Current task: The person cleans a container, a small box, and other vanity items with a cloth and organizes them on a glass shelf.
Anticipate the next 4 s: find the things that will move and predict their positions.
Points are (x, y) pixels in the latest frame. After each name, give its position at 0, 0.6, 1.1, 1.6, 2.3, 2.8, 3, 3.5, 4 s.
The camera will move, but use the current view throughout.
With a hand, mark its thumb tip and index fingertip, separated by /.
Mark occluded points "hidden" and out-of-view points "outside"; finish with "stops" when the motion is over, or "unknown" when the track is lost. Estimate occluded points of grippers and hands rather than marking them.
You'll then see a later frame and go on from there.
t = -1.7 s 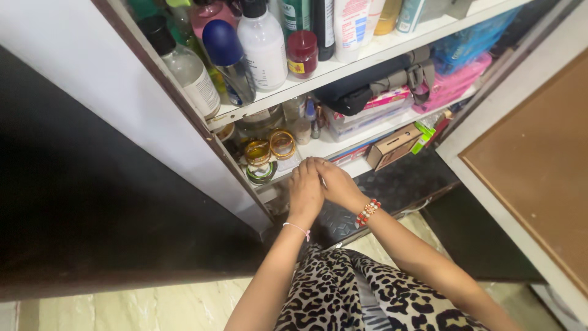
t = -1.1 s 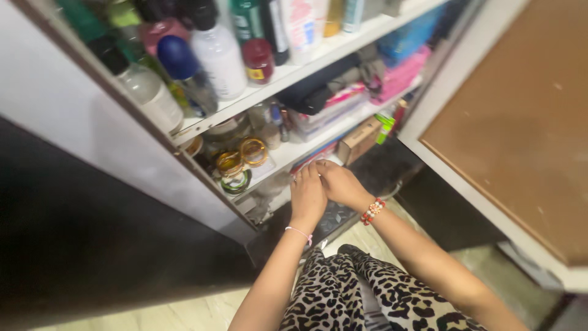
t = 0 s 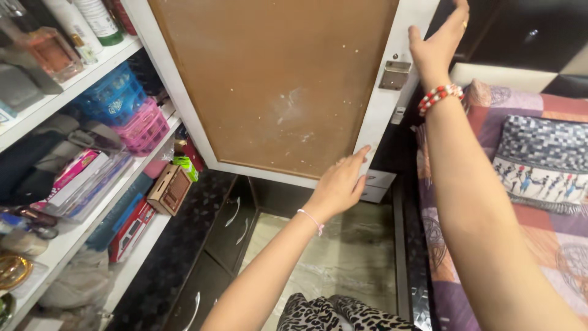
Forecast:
cabinet door with brown inner panel: (280, 78) (267, 124) (176, 222) (58, 309) (35, 257) (42, 262) outside outside hidden
left hand: (362, 178)/(364, 147) (292, 200)/(277, 173) (230, 263)/(194, 246) outside outside outside outside outside unknown
right hand: (412, 34)/(450, 0) (358, 111)/(371, 94) (180, 197)/(182, 169) (10, 317)/outside outside outside outside outside outside

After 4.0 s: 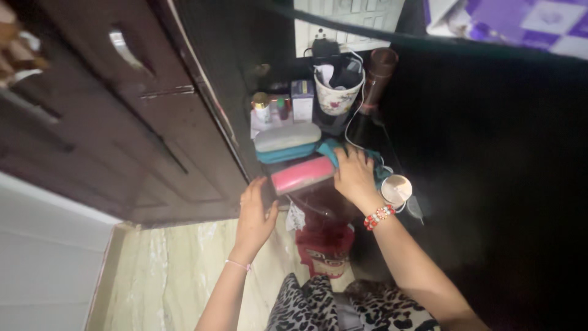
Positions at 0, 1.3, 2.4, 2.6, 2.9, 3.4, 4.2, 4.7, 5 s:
teal cleaning cloth: (354, 158) (516, 161) (400, 122) (373, 113) (364, 131) (390, 124) (392, 158) (400, 181) (394, 148)
small round glass lamp with white cord: (396, 190) (406, 163) (345, 101) (340, 112) (335, 120) (338, 125) (350, 119) stops
left hand: (275, 204)/(263, 179) (401, 177)/(402, 144) (360, 114)/(348, 79) (351, 126)/(341, 94) (345, 133)/(336, 102) (350, 136)/(340, 108) (361, 132)/(353, 102) (359, 134)/(351, 105) (359, 133)/(349, 105)
right hand: (338, 172)/(337, 150) (490, 159)/(506, 149) (404, 117)/(409, 94) (374, 107)/(370, 87) (367, 121)/(355, 108) (408, 118)/(395, 100) (398, 175)/(381, 146) (416, 204)/(397, 169) (401, 157)/(391, 132)

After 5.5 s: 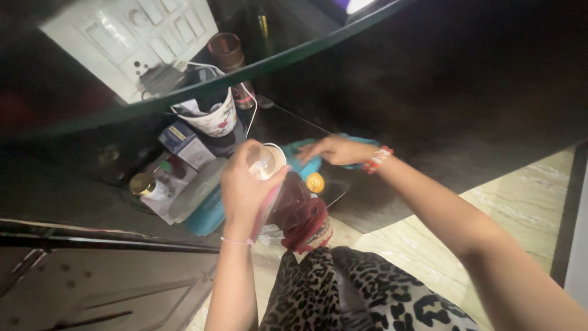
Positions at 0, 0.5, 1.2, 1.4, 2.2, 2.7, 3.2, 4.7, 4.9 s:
teal cleaning cloth: (311, 156) (376, 158) (383, 180) (463, 218) hidden (308, 104) (325, 118) (396, 220) (403, 213)
small round glass lamp with white cord: (266, 162) (316, 153) (321, 157) (325, 165) (317, 155) (290, 135) (279, 138) (347, 155) (348, 160)
small round gold ornament: (315, 183) (315, 183) (355, 154) (399, 140) outside hidden hidden hidden hidden
left hand: (287, 169)/(258, 146) (330, 164)/(311, 137) (332, 173)/(319, 143) (337, 183)/(324, 156) (326, 174)/(313, 144) (311, 145)/(284, 124) (299, 139)/(267, 124) (356, 173)/(347, 144) (356, 179)/(348, 150)
right hand: (327, 156)/(303, 165) (396, 179)/(382, 153) (364, 169)/(361, 158) (439, 169)/(425, 147) (380, 168)/(348, 146) (318, 121)/(316, 92) (295, 132)/(284, 124) (394, 212)/(383, 204) (408, 204)/(397, 196)

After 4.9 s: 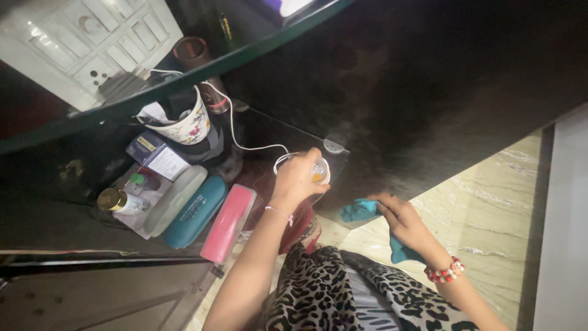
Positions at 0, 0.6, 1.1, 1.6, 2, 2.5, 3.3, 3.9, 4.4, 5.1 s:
teal cleaning cloth: (372, 221) (331, 223) (273, 207) stops
pink and white glasses case: (228, 223) (228, 223) (227, 221) (148, 272) (145, 280) (171, 255) (187, 199) (202, 147) stops
teal glasses case: (197, 212) (197, 212) (197, 212) (189, 224) (203, 214) (199, 218) (242, 109) (242, 140) (251, 88) (235, 109)
left hand: (327, 188)/(317, 160) (297, 191)/(271, 152) (245, 241)/(213, 214) (149, 282)/(158, 257) (148, 280)/(160, 254) (204, 259)/(198, 229) (215, 251)/(196, 233) (212, 255)/(203, 240) stops
right hand: (378, 209)/(368, 201) (341, 214)/(327, 206) (289, 204)/(273, 191) (206, 233)/(179, 214) (217, 235)/(204, 200) (212, 258)/(198, 206) (260, 127)/(260, 93) (269, 153)/(249, 125) (269, 105)/(272, 73) (264, 125)/(242, 97)

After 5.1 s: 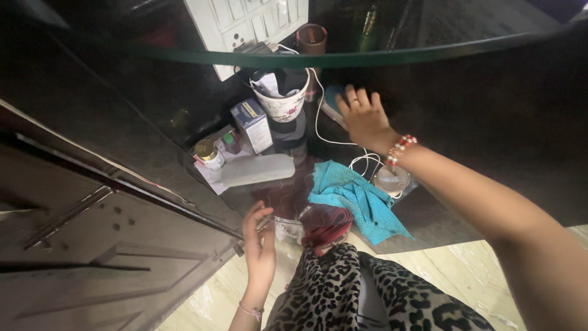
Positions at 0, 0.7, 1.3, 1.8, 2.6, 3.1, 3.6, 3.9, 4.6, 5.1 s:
teal glasses case: (338, 99) (334, 94) (349, 108) stops
pale grey glasses case: (258, 170) (258, 170) (251, 170) (357, 90) (347, 92) (330, 99) (338, 90) (334, 85) (352, 94) (352, 94)
left hand: (271, 226)/(270, 210) (269, 228)/(266, 214) (269, 230)/(268, 214) (267, 234)/(264, 218) (275, 231)/(273, 217) (324, 183)/(320, 164) (307, 193)/(303, 174) stops
right hand: (347, 123)/(337, 93) (356, 133)/(328, 107) (270, 180)/(255, 146) (369, 111)/(380, 83) (368, 157)/(370, 132) (339, 129)/(343, 89) (360, 120)/(344, 103) (351, 130)/(333, 104) (349, 156)/(340, 134) (335, 132)/(329, 115)

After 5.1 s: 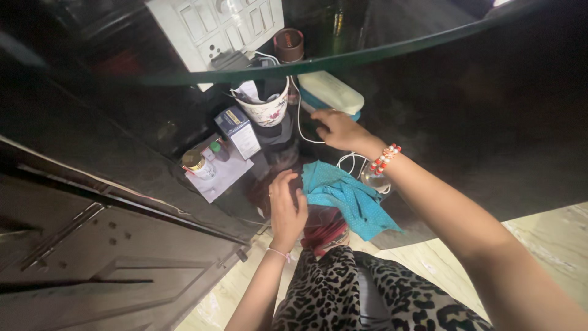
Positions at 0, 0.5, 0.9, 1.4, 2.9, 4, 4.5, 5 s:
teal cleaning cloth: (347, 196) (347, 196) (328, 186) (329, 188) (312, 181) (415, 208) (403, 211) (404, 204)
small blue and white box: (238, 132) (238, 132) (238, 132) (244, 137) (297, 200) (385, 118) stops
left hand: (300, 192)/(294, 174) (299, 192)/(295, 174) (279, 176)/(271, 157) (256, 148)/(226, 118) (308, 208)/(287, 183) (393, 131)/(369, 104) (314, 156)/(293, 134) (242, 150)/(197, 148)
right hand: (320, 131)/(313, 114) (318, 146)/(314, 124) (337, 215)/(324, 196) (340, 207)/(321, 192) (328, 190)/(307, 179) (379, 203)/(385, 172) (372, 199)/(385, 168) (380, 199)/(386, 167)

